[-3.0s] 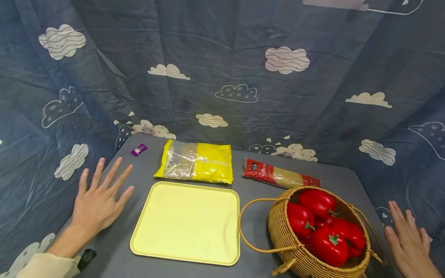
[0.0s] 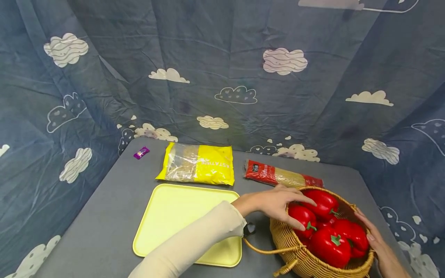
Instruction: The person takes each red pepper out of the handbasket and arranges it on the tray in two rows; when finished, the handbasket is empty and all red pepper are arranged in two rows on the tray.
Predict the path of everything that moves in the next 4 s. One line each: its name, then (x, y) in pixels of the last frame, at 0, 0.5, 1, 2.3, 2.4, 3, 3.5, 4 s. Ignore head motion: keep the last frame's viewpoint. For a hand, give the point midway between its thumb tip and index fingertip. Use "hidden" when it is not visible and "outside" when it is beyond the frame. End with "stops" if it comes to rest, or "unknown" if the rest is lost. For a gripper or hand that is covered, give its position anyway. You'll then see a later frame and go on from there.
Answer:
red bell pepper: (302, 221) (304, 221) (304, 220) (313, 209) (315, 206) (302, 191) (284, 187) (256, 182)
left hand: (314, 215) (316, 220) (317, 220) (321, 206) (321, 202) (309, 187) (291, 185) (265, 179)

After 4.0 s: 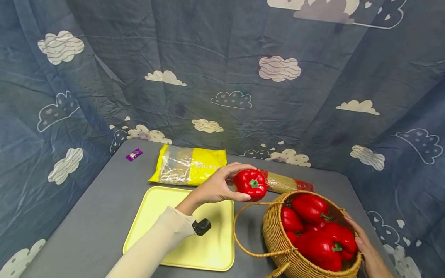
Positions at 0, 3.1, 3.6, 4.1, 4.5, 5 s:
red bell pepper: (250, 185) (151, 188) stops
left hand: (259, 182) (163, 183) (163, 182) (162, 181) (162, 179) (160, 172)

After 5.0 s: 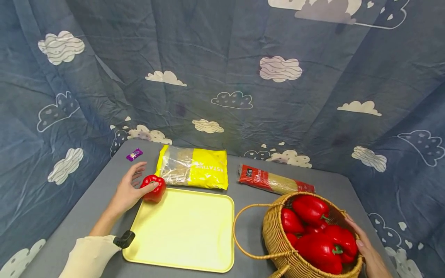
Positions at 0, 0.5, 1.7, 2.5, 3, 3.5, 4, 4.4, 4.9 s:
left hand: (160, 172) (172, 161) (234, 167) (272, 184) (302, 209) (315, 229) (325, 236) (325, 238) (327, 234)

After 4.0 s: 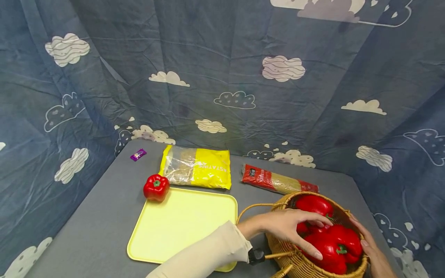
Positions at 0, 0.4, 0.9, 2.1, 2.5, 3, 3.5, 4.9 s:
red bell pepper: (325, 252) (325, 252) (326, 251) (327, 242) (327, 240) (318, 219) (303, 211) (240, 193)
left hand: (328, 236) (329, 238) (331, 234) (341, 234) (340, 232) (332, 207) (316, 200) (254, 187)

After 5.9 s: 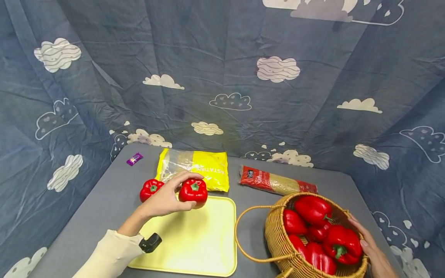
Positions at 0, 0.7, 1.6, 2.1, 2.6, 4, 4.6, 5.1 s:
red bell pepper: (193, 193) (179, 190) (178, 189) (178, 190) (176, 191) stops
left hand: (207, 190) (195, 188) (192, 188) (190, 189) stops

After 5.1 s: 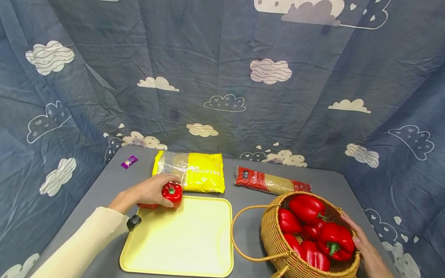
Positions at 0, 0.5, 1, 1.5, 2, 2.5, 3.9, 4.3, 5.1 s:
left hand: (184, 193) (189, 186) (208, 176) (248, 179) (284, 184) (305, 192) (319, 209) stops

